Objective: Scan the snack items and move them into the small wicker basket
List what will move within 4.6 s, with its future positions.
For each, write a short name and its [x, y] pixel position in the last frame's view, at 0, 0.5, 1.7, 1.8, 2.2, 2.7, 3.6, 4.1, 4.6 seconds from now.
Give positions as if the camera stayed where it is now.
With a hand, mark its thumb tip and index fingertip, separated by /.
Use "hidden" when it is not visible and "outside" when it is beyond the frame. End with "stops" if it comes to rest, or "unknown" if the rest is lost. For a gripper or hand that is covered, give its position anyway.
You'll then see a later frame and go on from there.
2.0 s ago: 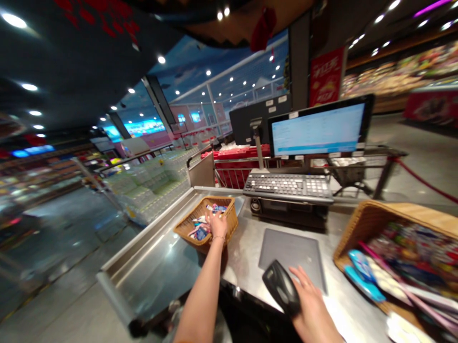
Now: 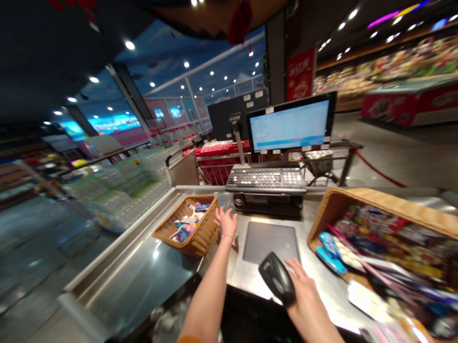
black barcode scanner: [276, 278] [282, 278] [296, 279] [297, 279] [302, 283] [307, 286] [318, 289] [323, 291] [326, 291]
left hand: [234, 215]/[232, 210] [241, 214]/[239, 209] [258, 218]/[257, 212] [260, 219]/[259, 213] [268, 226]/[267, 220] [281, 234]/[280, 228] unknown
right hand: [292, 300]/[276, 272] [299, 301]/[281, 269] [310, 301]/[294, 269] [310, 300]/[294, 270] [311, 297]/[299, 272] [316, 300]/[304, 278] [325, 302]/[313, 275] [330, 304]/[317, 278] [331, 304]/[320, 278]

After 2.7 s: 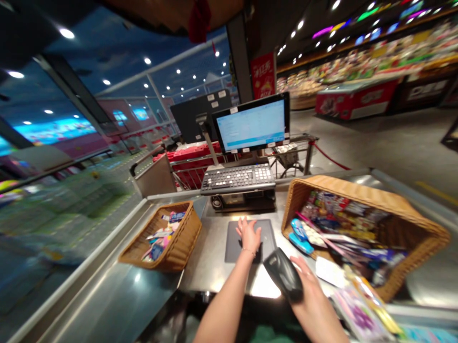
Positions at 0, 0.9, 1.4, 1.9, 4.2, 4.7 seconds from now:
black barcode scanner: [283, 274] [292, 275] [295, 275] [298, 275] [280, 281] [269, 280]
light blue candy pack: [298, 229] [298, 229] [298, 229] [298, 229] [245, 226] [236, 225]
right hand: [291, 286]/[280, 267] [298, 286]/[287, 262] [302, 286]/[291, 264] [303, 286]/[292, 264] [284, 289]/[274, 271] [276, 293]/[266, 272]

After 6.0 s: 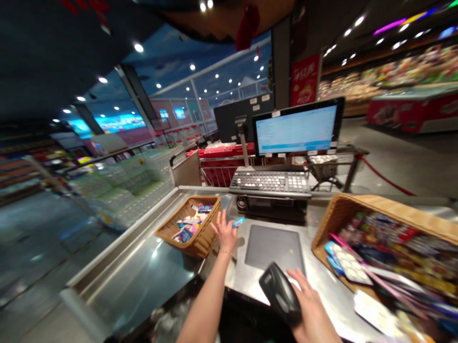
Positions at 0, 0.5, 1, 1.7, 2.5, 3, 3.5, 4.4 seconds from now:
light blue candy pack: [238, 222] [232, 220] [226, 220] [217, 217] [208, 216] [203, 219] stops
left hand: [233, 228]/[235, 224] [227, 225]/[228, 222] [222, 226]/[223, 222] [213, 223]/[214, 219] [206, 222]/[206, 217] [202, 221]/[201, 215] [209, 221]/[209, 215] [220, 226]/[221, 220]

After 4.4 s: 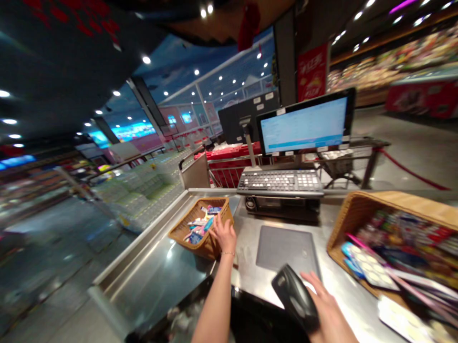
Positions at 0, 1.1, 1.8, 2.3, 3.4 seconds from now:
black barcode scanner: [295, 297] [304, 298] [307, 296] [311, 293] [326, 294]
left hand: [229, 227]/[230, 221] [247, 229]/[249, 224] [260, 231]/[262, 226] [268, 233]/[272, 228] [300, 249]/[306, 243]
right hand: [301, 311]/[291, 284] [314, 314]/[301, 287] [318, 313]/[304, 287] [321, 310]/[308, 283] [339, 313]/[320, 282]

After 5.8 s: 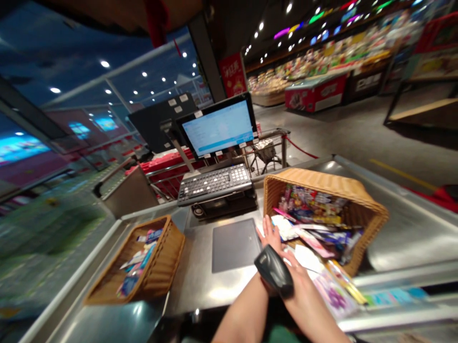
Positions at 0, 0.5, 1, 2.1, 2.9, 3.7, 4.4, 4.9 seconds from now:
black barcode scanner: [274, 271] [274, 272] [274, 272] [270, 274] [267, 271] [263, 270] [254, 275] [245, 287]
blue and white candy pack: hidden hidden hidden [272, 232] [244, 229] [229, 231] [220, 231] [209, 231]
right hand: [282, 281]/[270, 255] [281, 280]/[269, 257] [283, 282]/[271, 258] [277, 285]/[265, 264] [273, 282]/[263, 264] [268, 281]/[257, 271] [261, 288]/[249, 267] [248, 297]/[242, 279]

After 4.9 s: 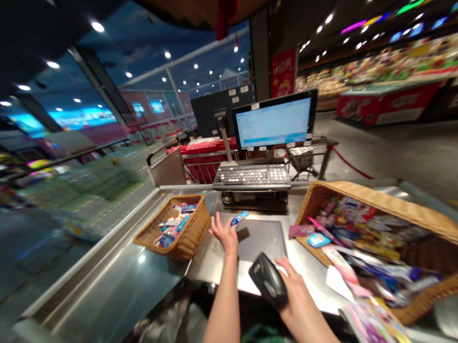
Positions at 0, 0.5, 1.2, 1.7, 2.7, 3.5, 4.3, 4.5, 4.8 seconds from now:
black barcode scanner: [268, 280] [265, 283] [259, 287] stops
blue and white candy pack: [240, 217] [232, 214] [224, 213] [218, 212] [202, 210] [186, 215] [189, 211] stops
left hand: [232, 224]/[233, 220] [224, 222]/[225, 217] [217, 221]/[218, 216] [211, 220]/[211, 215] [194, 219]/[194, 214] [182, 222]/[179, 217] [197, 218]/[195, 212] [204, 217]/[201, 212] [209, 217]/[206, 213]

